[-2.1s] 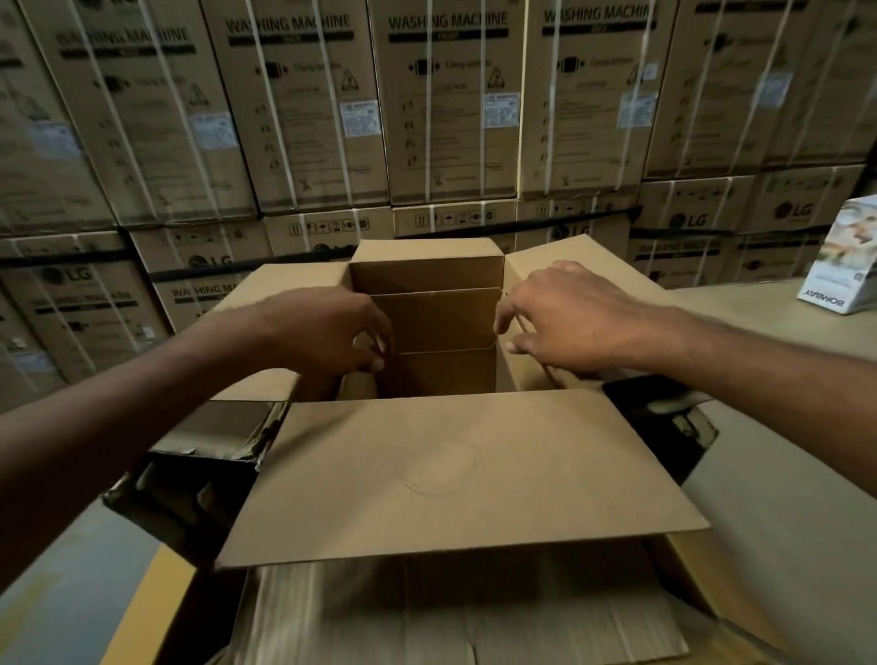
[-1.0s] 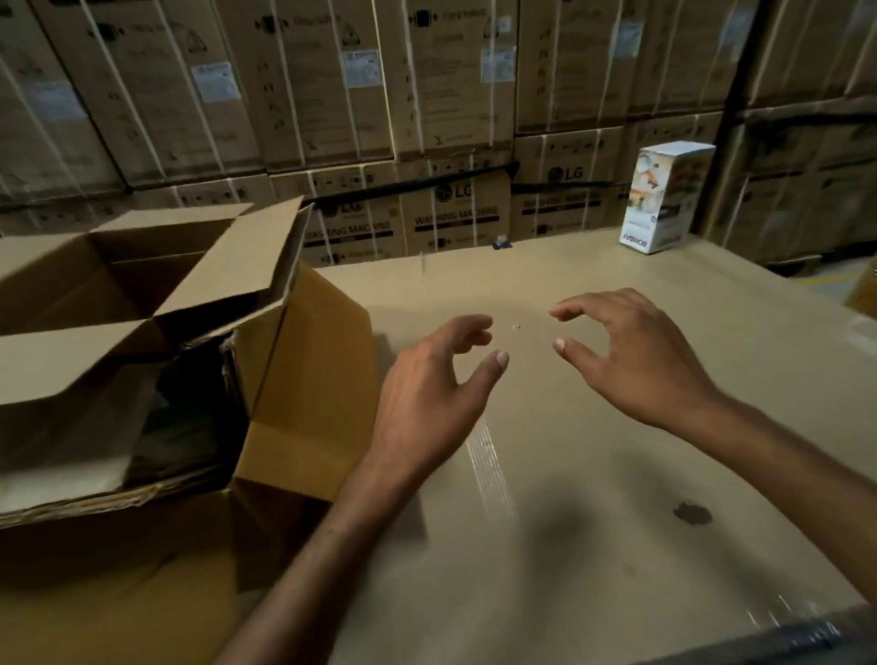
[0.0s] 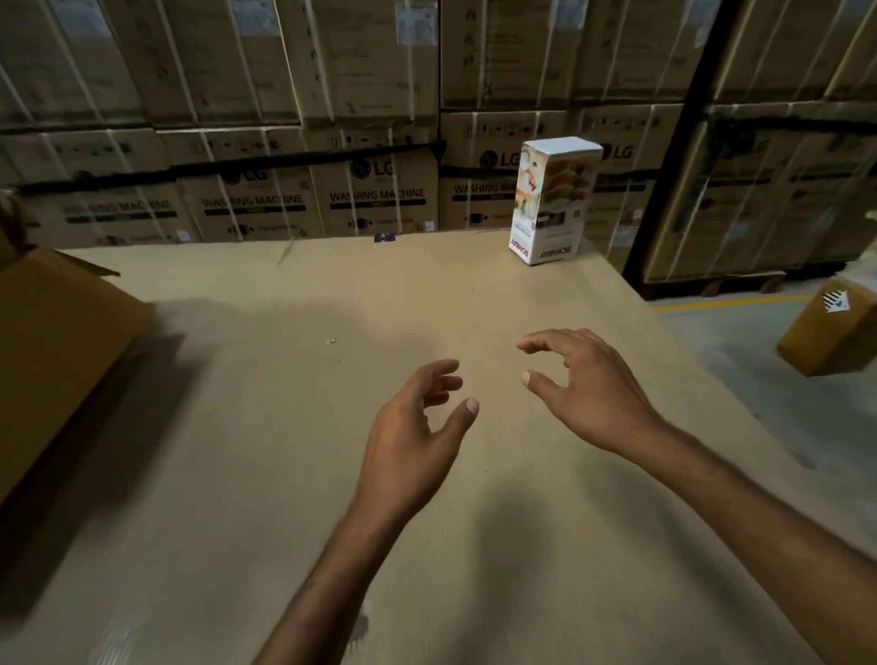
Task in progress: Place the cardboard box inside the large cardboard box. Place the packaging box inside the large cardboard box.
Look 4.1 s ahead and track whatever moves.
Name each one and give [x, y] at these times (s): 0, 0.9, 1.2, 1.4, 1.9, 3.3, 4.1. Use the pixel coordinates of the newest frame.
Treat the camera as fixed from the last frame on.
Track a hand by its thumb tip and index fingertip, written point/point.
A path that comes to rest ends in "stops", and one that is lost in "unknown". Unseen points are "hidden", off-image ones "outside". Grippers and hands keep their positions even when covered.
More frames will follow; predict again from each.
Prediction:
left hand: [475, 397]/[460, 358] [711, 424]/[679, 398] [806, 444]/[761, 414] [850, 445]/[805, 405] [813, 329]/[791, 303] [559, 135]/[535, 155] [589, 153]/[587, 174]
right hand: [526, 374]/[517, 346] [725, 429]/[706, 399] [795, 433]/[771, 400] [837, 429]/[813, 394] [811, 325]/[795, 298] [585, 139]/[581, 158] [603, 150]/[593, 167]

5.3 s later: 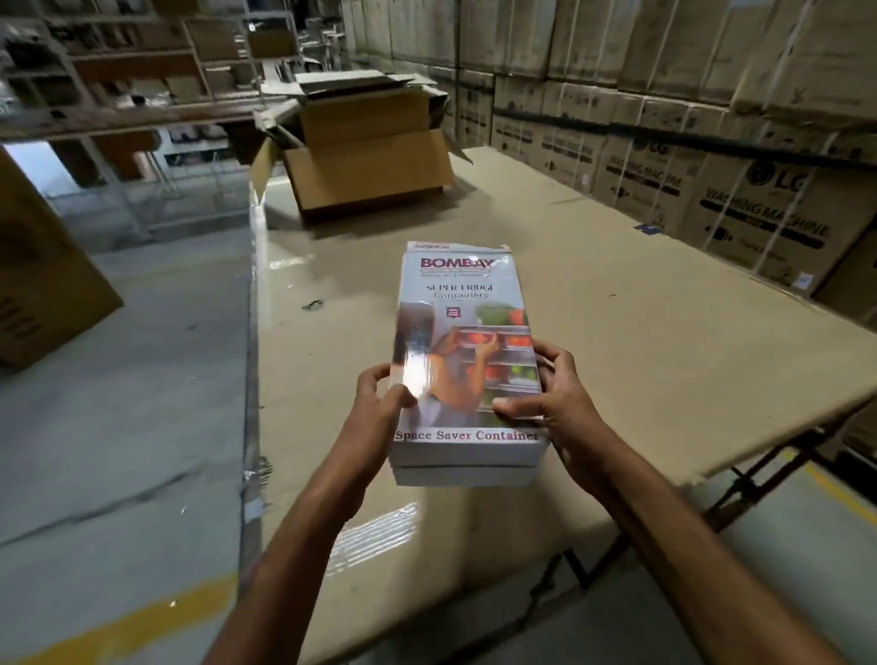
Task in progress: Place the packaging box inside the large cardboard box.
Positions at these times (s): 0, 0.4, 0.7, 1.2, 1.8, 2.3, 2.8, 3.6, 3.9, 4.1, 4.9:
white Bombay container packaging box: [463, 359] [276, 376] [217, 334] [177, 292] [147, 203] [150, 92] outside outside [241, 22] [270, 45] [329, 100]
left hand: [404, 387]/[389, 368] [184, 419]/[179, 382] [130, 406]/[128, 350] [121, 265]/[112, 254] [132, 203]/[108, 149] [148, 93]/[143, 53] outside [241, 6]/outside [256, 28]/outside [279, 43]/[283, 22] [330, 85]/[334, 93]
right hand: [484, 413]/[511, 351] [275, 408]/[323, 379] [183, 358]/[256, 330] [155, 301]/[215, 249] [168, 163]/[197, 171] [177, 78]/[203, 54] outside outside outside [307, 16]/[317, 19] [348, 92]/[352, 96]

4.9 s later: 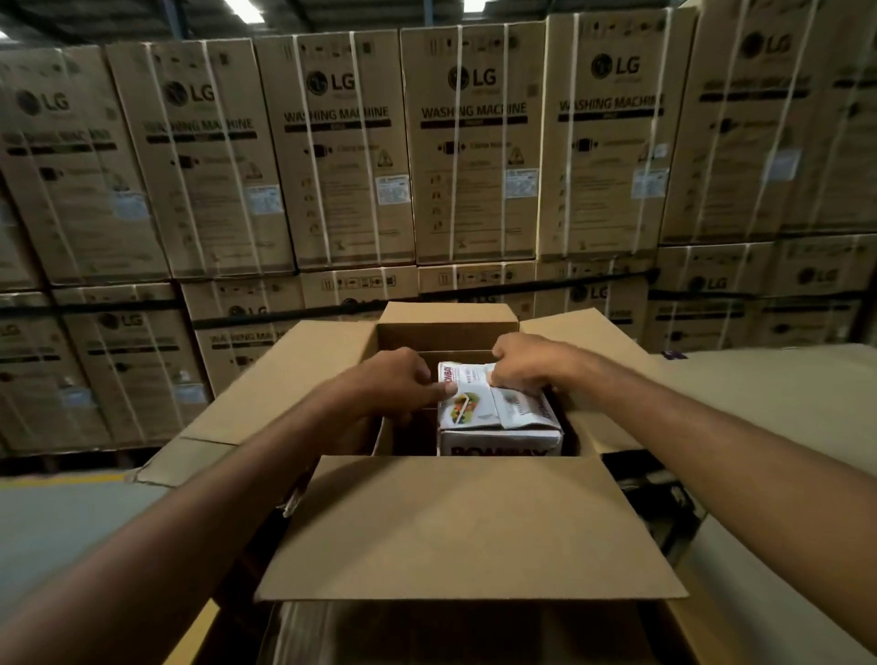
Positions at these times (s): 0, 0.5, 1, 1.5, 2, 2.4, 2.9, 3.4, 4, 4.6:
white Bombay container packaging box: [496, 422] [472, 412] [478, 410] [455, 414] [445, 423] [460, 421] [455, 418] [448, 424] [458, 414] [452, 408]
left hand: [457, 385]/[437, 401] [432, 384]/[433, 373] [432, 381]/[437, 356] [426, 378]/[419, 375] [363, 377]/[381, 345] [429, 399]/[447, 398] [459, 392]/[464, 396] [438, 413]/[450, 403] [450, 436]/[430, 417] [446, 415]/[438, 376]
right hand: [499, 378]/[499, 382] [480, 368]/[469, 372] [485, 372]/[477, 367] [464, 377]/[452, 379] [423, 392]/[389, 375] [464, 377]/[450, 365] [531, 375]/[492, 360] [492, 437]/[472, 407] [482, 413]/[447, 374] [464, 381]/[464, 334]

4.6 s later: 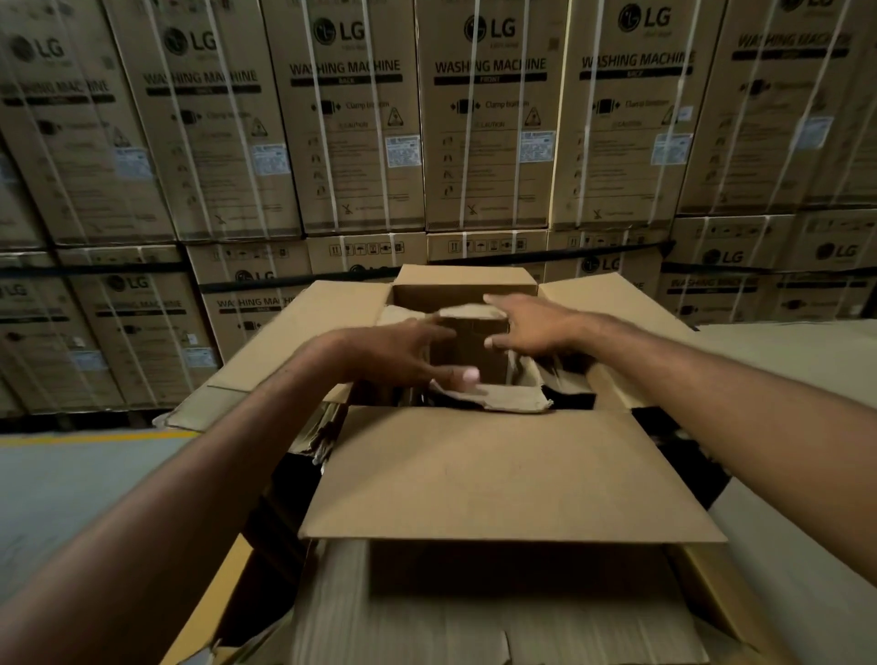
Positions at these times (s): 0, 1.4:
white Bombay container packaging box: [477, 366] [550, 448]
left hand: [476, 371]/[463, 334] outside/[508, 598]
right hand: [486, 342]/[486, 295] [645, 643]/[628, 520]

